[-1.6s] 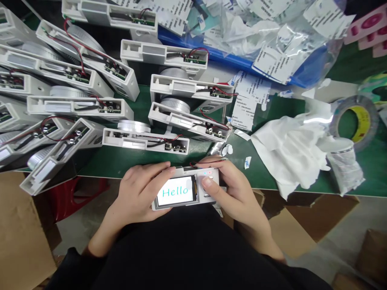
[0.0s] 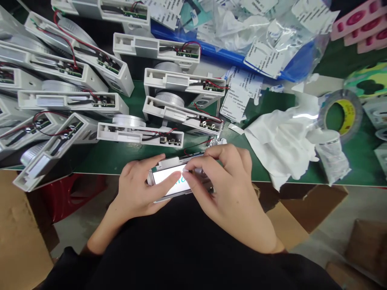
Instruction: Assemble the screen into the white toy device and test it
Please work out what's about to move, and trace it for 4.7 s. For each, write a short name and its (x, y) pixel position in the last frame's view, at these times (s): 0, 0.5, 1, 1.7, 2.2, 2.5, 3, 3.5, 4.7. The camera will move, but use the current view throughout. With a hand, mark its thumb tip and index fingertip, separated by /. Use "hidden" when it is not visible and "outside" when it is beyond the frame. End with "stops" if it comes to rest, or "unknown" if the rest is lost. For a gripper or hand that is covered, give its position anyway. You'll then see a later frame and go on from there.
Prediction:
white toy camera: (174, 178) (176, 178) (182, 177) (182, 176) (189, 189) (188, 186) (187, 175) stops
small white oval sticker: (185, 172) (185, 172) (185, 171) (226, 142) hidden hidden hidden hidden hidden
left hand: (169, 186)/(178, 173) (170, 186)/(176, 171) (170, 184)/(177, 171) (170, 184)/(175, 171) (168, 192)/(171, 194) (173, 193)/(168, 178) (174, 187)/(160, 162) (175, 188)/(161, 165) (176, 187)/(165, 165)
right hand: (190, 170)/(188, 167) (190, 166)/(190, 168) (199, 175)/(199, 172) (234, 142)/(234, 144) (215, 176)/(204, 163) (216, 168)/(208, 162) (209, 174)/(204, 153) (206, 177)/(204, 156) (206, 173)/(203, 157)

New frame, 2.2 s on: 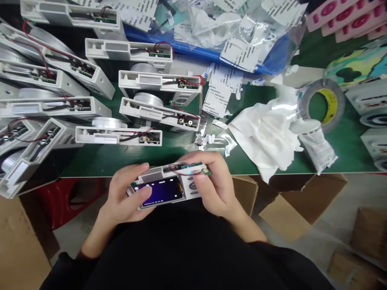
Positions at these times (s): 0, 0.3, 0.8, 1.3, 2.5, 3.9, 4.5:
white toy camera: (169, 186) (168, 184) (168, 173) stops
left hand: (155, 191)/(147, 191) (160, 191)/(139, 176) (160, 186)/(134, 161) (161, 187)/(135, 164) (163, 185)/(140, 164) (162, 185)/(144, 163) (163, 185)/(141, 171)
right hand: (192, 172)/(183, 160) (195, 164)/(188, 158) (188, 170)/(183, 150) (186, 174)/(182, 153) (185, 170)/(181, 154) (184, 179)/(181, 150) (180, 164)/(176, 151)

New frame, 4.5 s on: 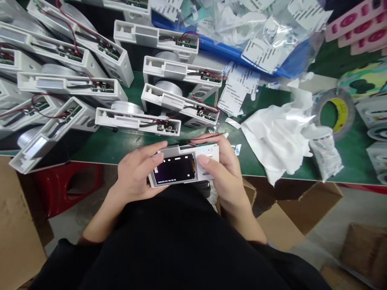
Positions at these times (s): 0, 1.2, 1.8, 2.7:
left hand: (173, 177)/(162, 155) (174, 178)/(164, 148) stops
right hand: (197, 155)/(192, 143) (208, 175)/(206, 135) (207, 163)/(202, 132) (198, 170)/(199, 135)

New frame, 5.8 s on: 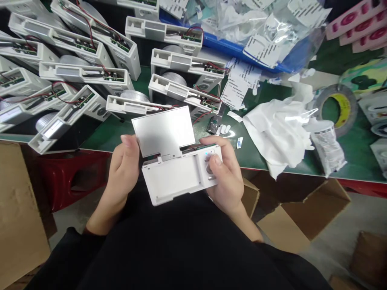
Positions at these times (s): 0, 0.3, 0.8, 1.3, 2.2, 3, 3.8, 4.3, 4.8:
white toy camera: (180, 168) (268, 147) (187, 195) (186, 164) (182, 151) (185, 156) (186, 166) (185, 156) (185, 152)
left hand: (127, 135)/(147, 151) (113, 140)/(162, 143) unknown
right hand: (211, 153)/(201, 143) (204, 142)/(193, 143) (197, 157)/(185, 154) (213, 151)/(203, 139) (203, 146)/(197, 126) (200, 171)/(205, 130) (213, 169)/(204, 137) (205, 162)/(207, 126) (199, 153)/(203, 126)

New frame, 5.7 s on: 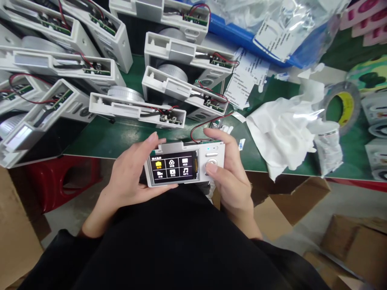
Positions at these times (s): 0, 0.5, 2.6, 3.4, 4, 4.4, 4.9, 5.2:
white toy camera: (184, 164) (187, 165) (185, 188) (181, 157) (181, 156) (182, 158) (180, 158) (177, 157)
left hand: (174, 181)/(157, 130) (174, 185)/(162, 136) (180, 244)/(193, 189) (169, 179)/(160, 130) (170, 177)/(161, 132) (169, 177)/(164, 134) (166, 179)/(160, 135) (169, 187)/(158, 127)
right hand: (204, 165)/(201, 133) (205, 166)/(206, 136) (217, 161)/(198, 150) (213, 139)/(205, 135) (211, 141)/(195, 133) (213, 138)/(198, 138) (213, 146)/(195, 130) (204, 149)/(199, 146)

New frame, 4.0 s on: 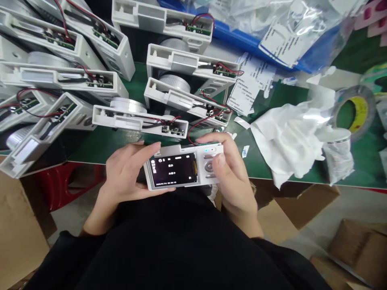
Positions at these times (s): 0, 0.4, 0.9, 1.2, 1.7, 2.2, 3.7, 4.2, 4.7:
white toy camera: (183, 166) (184, 168) (182, 168) (179, 167) (160, 167) (179, 166) (183, 167) (186, 166) (187, 164)
metal tweezers: hidden hidden hidden hidden hidden hidden (301, 141) (284, 156) (252, 184)
left hand: (172, 185)/(163, 143) (171, 185)/(166, 145) (168, 187)/(162, 145) (171, 195)/(160, 139) (171, 187)/(147, 139) (172, 184)/(163, 147) (167, 179)/(178, 158) (175, 179)/(185, 156) (178, 180)/(183, 152)
right hand: (213, 154)/(197, 143) (216, 150)/(200, 148) (215, 158)/(197, 140) (206, 160)/(201, 158) (165, 155)/(161, 149) (226, 138)/(222, 136) (304, 139)/(311, 131) (255, 152)/(269, 152) (230, 177)/(226, 174)

